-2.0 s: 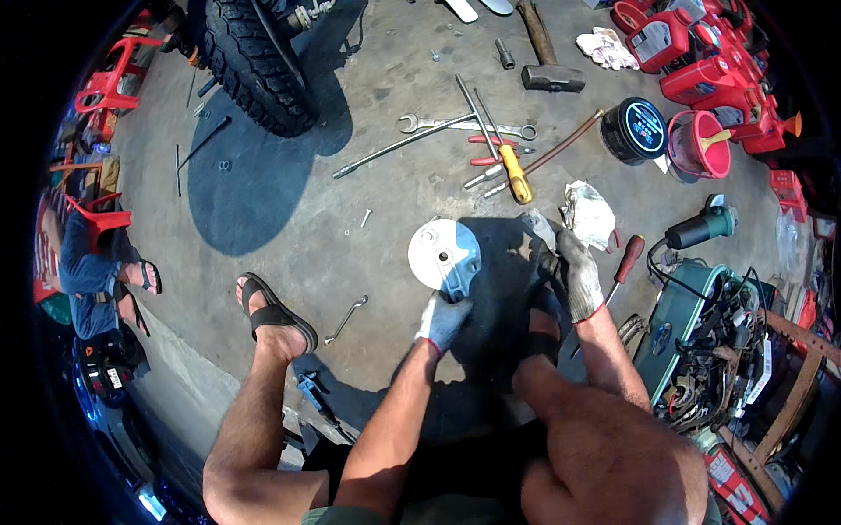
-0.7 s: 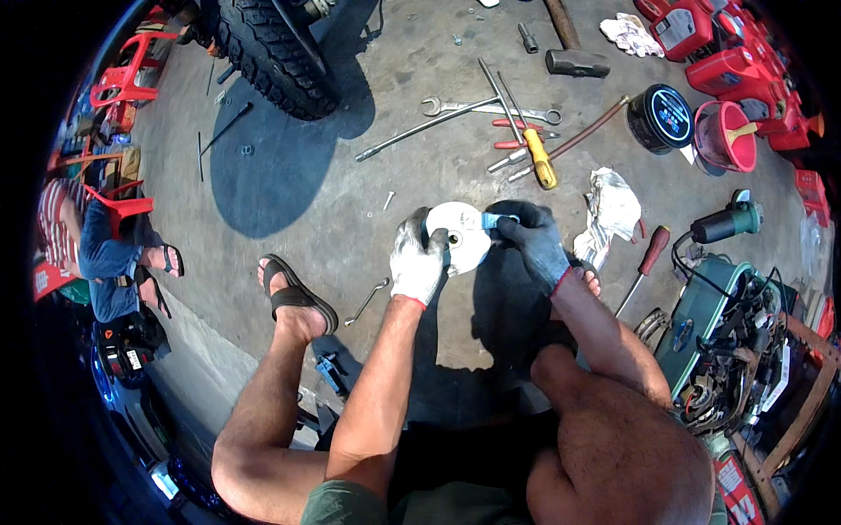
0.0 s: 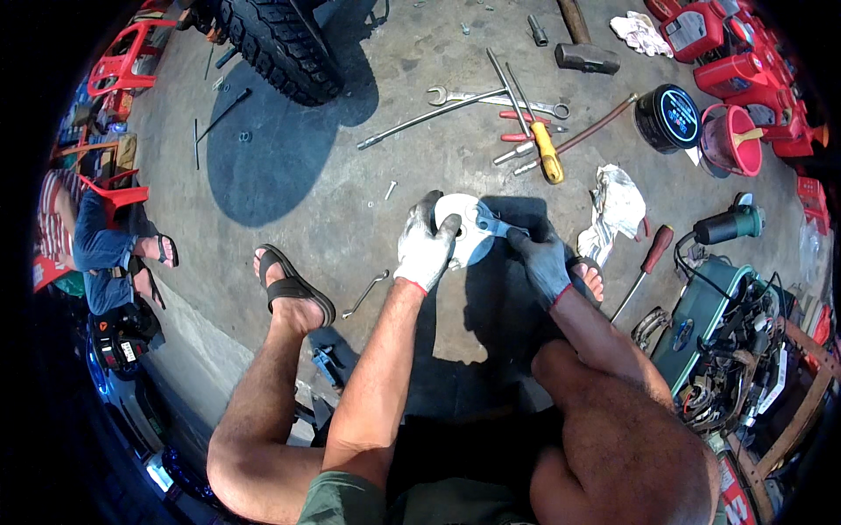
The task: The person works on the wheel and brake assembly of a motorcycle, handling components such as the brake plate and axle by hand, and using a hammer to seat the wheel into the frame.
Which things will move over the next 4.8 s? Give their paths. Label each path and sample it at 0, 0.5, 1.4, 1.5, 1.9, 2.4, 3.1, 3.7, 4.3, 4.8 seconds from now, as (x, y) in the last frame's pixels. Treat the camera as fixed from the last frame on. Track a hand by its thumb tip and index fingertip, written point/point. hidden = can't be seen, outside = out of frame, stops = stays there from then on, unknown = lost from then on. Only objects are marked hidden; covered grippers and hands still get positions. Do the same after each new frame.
small silver bolt: (390, 190) (390, 190) (390, 190) (390, 190) (390, 190) (390, 190) (390, 190) (392, 186) (299, 153) (305, 147)
left hand: (454, 218)/(435, 195) (466, 216)/(445, 189) (466, 212)/(446, 189) (467, 211)/(448, 188) (468, 211)/(447, 189) (466, 211)/(448, 189) (423, 208)/(411, 196) (387, 194)/(382, 190) (302, 153)/(293, 156) (305, 158)/(293, 154)
right hand: (511, 231)/(511, 215) (499, 230)/(498, 223) (498, 225)/(506, 225) (500, 224)/(509, 223) (498, 226)/(510, 223) (499, 224)/(509, 224) (507, 230)/(511, 224) (533, 226)/(525, 226) (568, 242)/(559, 235) (561, 244)/(555, 240)

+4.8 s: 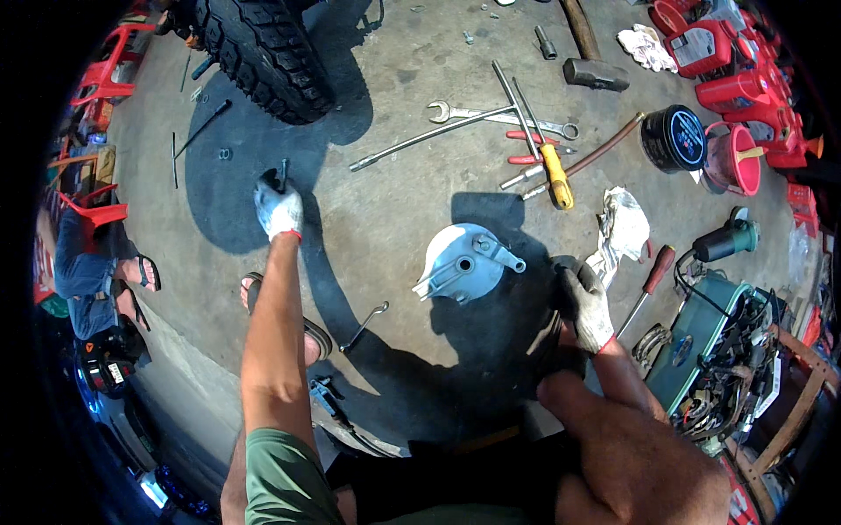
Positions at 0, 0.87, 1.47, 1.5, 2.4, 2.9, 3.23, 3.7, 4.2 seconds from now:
round silver brake plate: (464, 262) (460, 261) (465, 260) (466, 258) (473, 255) (438, 251) (314, 224) (313, 206) (320, 208)
short metal brake lever arm: (502, 255) (500, 253) (504, 250) (504, 250) (505, 240) (484, 238) (341, 200) (333, 186) (341, 182)
stained white rag: (623, 228) (623, 228) (623, 228) (623, 228) (623, 228) (623, 228) (623, 228) (620, 226) (595, 245)
left hand: (284, 182)/(271, 178) (461, 304)/(427, 235) (471, 299)/(427, 240) (472, 298)/(428, 239) (479, 298)/(438, 239) (451, 284)/(398, 239) (344, 248)/(295, 227) (320, 236)/(275, 206) (481, 266)/(468, 233)
right hand: (562, 271)/(554, 264) (510, 261)/(515, 251) (509, 263)/(512, 254) (509, 263)/(512, 255) (524, 250)/(530, 243) (519, 250)/(520, 242) (532, 258)/(532, 251) (607, 242)/(619, 223) (588, 244)/(593, 228)

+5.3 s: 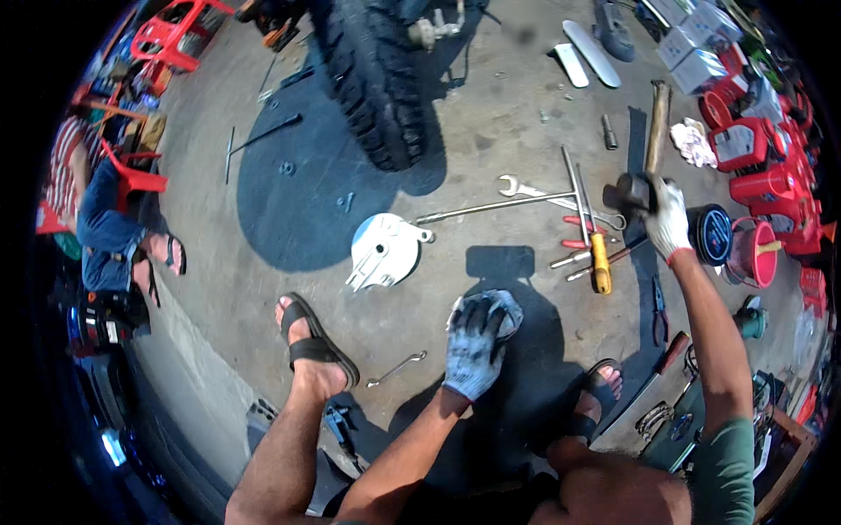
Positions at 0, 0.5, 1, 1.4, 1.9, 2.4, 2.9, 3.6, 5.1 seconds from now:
wooden-handled sledge hammer: (649, 173) (489, 311) (301, 483) (180, 465) (285, 276) (239, 234) (254, 215) (237, 182) (248, 175)
small wooden stool: hidden hidden hidden hidden hidden hidden hidden (470, 359) (309, 345)
left hand: (503, 345)/(503, 308) (519, 321)/(514, 311) (358, 504)/(355, 482) (226, 501)/(210, 477) (297, 280)/(290, 267) (242, 237)/(248, 232) (253, 222)/(261, 211) (233, 188)/(234, 178) (233, 181)/(242, 179)
right hand: (646, 210)/(649, 178) (538, 389)/(516, 369) (649, 342)/(649, 323) (613, 384)/(614, 372) (553, 428)/(555, 420) (488, 303)/(492, 296) (514, 333)/(522, 325) (650, 380)/(666, 365) (336, 358)/(345, 355)

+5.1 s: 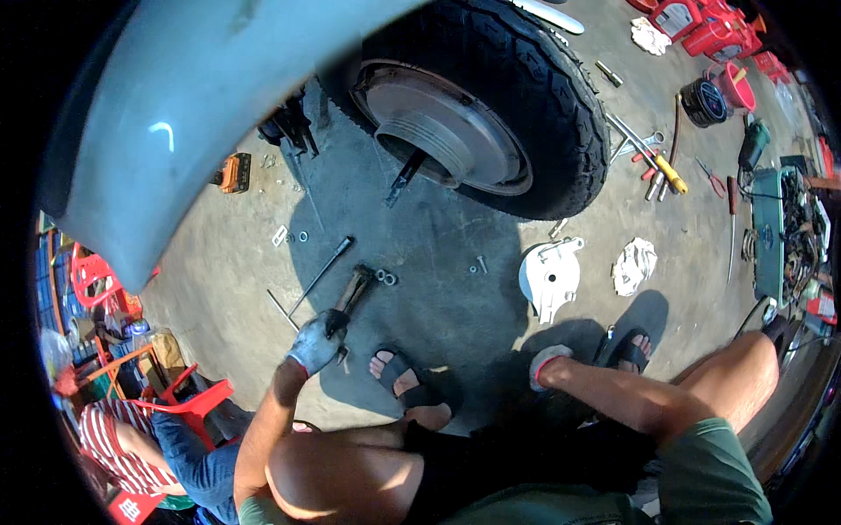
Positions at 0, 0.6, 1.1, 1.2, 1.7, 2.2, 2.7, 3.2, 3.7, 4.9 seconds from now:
round silver brake plate: (549, 276) (549, 276) (549, 276) (551, 273) (536, 277) (521, 266) (413, 223) (387, 203) (403, 193) (392, 185)
short metal brake lever arm: (562, 248) (562, 248) (562, 248) (568, 247) (563, 264) (552, 264) (447, 251) (426, 231) (440, 216) hidden
small wooden stool: (532, 391) (506, 375) (513, 378) stops
motorcycle wheel with black tire: (460, 121) (460, 121) (460, 121) (460, 121) (460, 121) (460, 121) (460, 121) (460, 121) (460, 121) (468, 103)
left hand: (342, 329)/(346, 320) (322, 258)/(322, 241) (542, 305)/(537, 309) (557, 305)/(555, 311) (512, 288)/(499, 292) (481, 263)/(466, 254) (362, 206)/(359, 188) (345, 187)/(337, 172) (370, 172)/(356, 156) (425, 177)/(376, 173)
right hand: (541, 384)/(542, 376) (514, 349)/(518, 356) (582, 277)/(590, 274) (586, 267)/(594, 255) (565, 272)/(575, 253) (547, 272)/(559, 261) (460, 264)/(471, 245) (433, 253)/(444, 228) (446, 238)/(458, 209) (557, 49)/(566, 7)

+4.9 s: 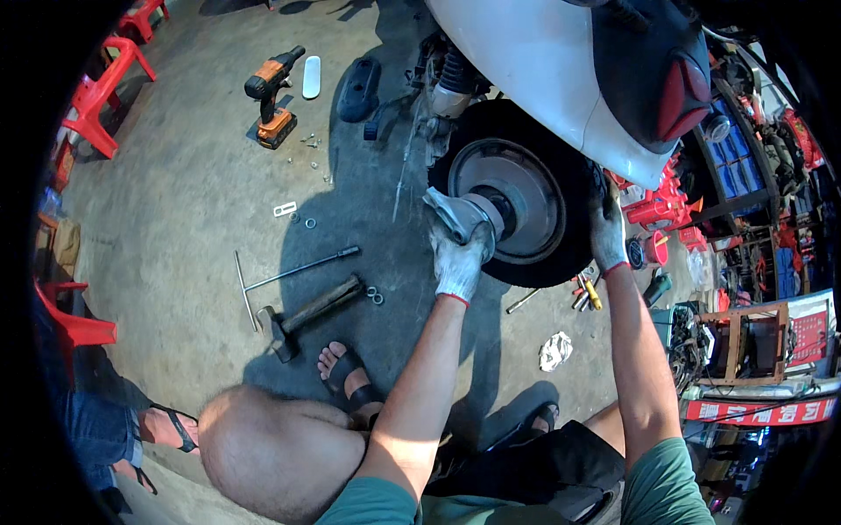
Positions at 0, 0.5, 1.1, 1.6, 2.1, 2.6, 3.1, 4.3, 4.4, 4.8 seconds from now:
round silver brake plate: (468, 219) (482, 208) (489, 208) (495, 201) (506, 215) stops
metal axle washer: (377, 299) (377, 299) (377, 299) (377, 299) (377, 299) (388, 304) (462, 230) (474, 223) stops
metal axle washer: (372, 291) (372, 291) (372, 291) (372, 291) (372, 291) (372, 291) (372, 291) (368, 297) (372, 299) (447, 252)
left hand: (483, 227)/(437, 207) (508, 230)/(452, 199) (504, 225)/(452, 216) (505, 219)/(466, 214) (402, 284)/(392, 279) (390, 299)/(376, 302) (459, 232)/(451, 221) (382, 314)/(372, 301) (388, 312)/(377, 301) (440, 246)/(440, 244)

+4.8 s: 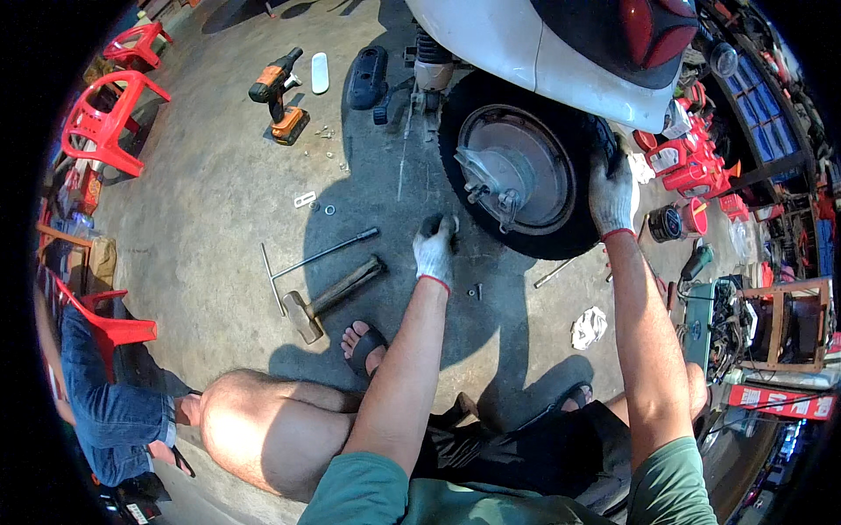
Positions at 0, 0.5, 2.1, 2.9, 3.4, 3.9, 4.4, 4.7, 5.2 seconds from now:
metal axle washer: (455, 224) (464, 191) (467, 193) hidden hidden hidden hidden hidden hidden
motorcycle wheel with black tire: (523, 168) (516, 165) (518, 165) (506, 162) (504, 153) (502, 151) (506, 186) (504, 188) (493, 183)
left hand: (448, 219)/(448, 216) (458, 189)/(461, 191) (476, 197)/(463, 192) (456, 218)/(450, 215) (482, 231)/(479, 225) (467, 226)/(465, 223) (475, 237)/(473, 231) (432, 243)/(437, 237) (419, 250)/(426, 247)
right hand: (595, 150)/(612, 137) (591, 145)/(607, 134) (593, 148)/(609, 136) (568, 137)/(592, 125) (544, 110)/(573, 97) (540, 111)/(564, 97) (529, 115)/(550, 110) (542, 115)/(560, 91) (534, 110)/(555, 87)

